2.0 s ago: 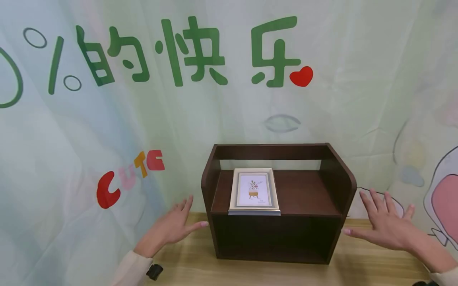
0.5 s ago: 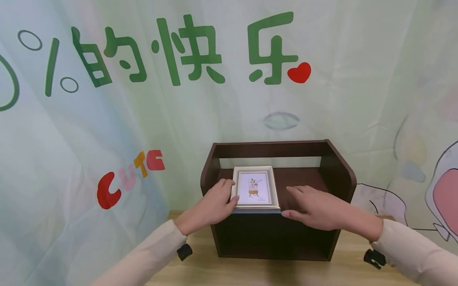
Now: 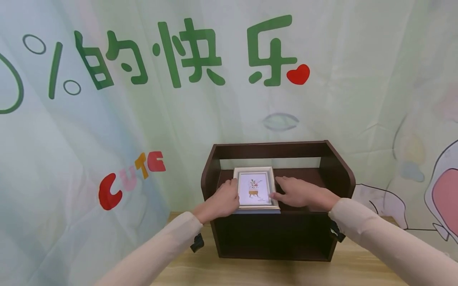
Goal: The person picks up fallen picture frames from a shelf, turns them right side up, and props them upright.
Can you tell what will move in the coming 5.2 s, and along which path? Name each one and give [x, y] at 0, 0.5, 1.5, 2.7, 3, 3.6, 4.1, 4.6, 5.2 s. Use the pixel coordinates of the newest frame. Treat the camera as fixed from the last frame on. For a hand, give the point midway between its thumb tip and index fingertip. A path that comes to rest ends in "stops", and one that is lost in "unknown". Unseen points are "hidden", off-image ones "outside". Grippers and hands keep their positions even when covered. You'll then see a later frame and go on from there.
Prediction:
cream picture frame with plant print: [254, 189] [254, 189] [253, 189] [255, 177] stops
left hand: [229, 186] [226, 185] [227, 186] [227, 170] [226, 168] [225, 170] [224, 175] stops
right hand: [263, 186] [259, 182] [261, 186] [266, 165] [267, 162] [267, 163] [268, 172] [268, 175] [267, 179]

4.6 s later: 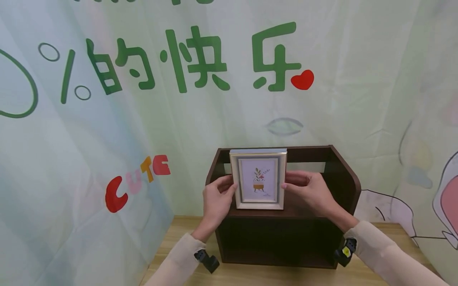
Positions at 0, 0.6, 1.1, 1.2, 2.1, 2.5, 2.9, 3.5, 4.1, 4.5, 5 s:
left hand: [228, 179] [228, 178] [233, 172] [233, 171] [243, 166] [244, 165] [243, 166] [241, 158] [253, 167] stops
right hand: [272, 179] [271, 183] [273, 184] [272, 184] [257, 190] [249, 192] [249, 193] [250, 193] [250, 193] [254, 192] [256, 189]

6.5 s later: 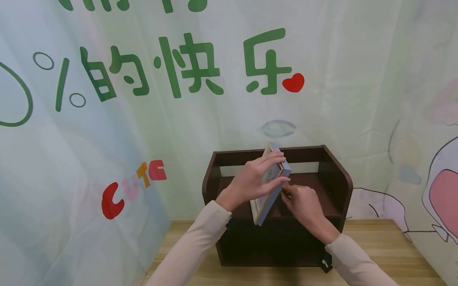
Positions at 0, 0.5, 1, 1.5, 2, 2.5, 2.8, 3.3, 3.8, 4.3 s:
cream picture frame with plant print: [270, 184] [272, 184] [271, 184] [271, 183] [270, 184] [271, 184] [272, 184] [270, 183] [264, 181] [258, 179]
left hand: [276, 170] [280, 170] [270, 166] [253, 160] [253, 165] [250, 171] [245, 175] [240, 176] [232, 182] [227, 185]
right hand: [273, 191] [274, 193] [274, 192] [278, 190] [273, 187] [273, 182] [279, 177] [283, 170] [278, 162] [271, 157]

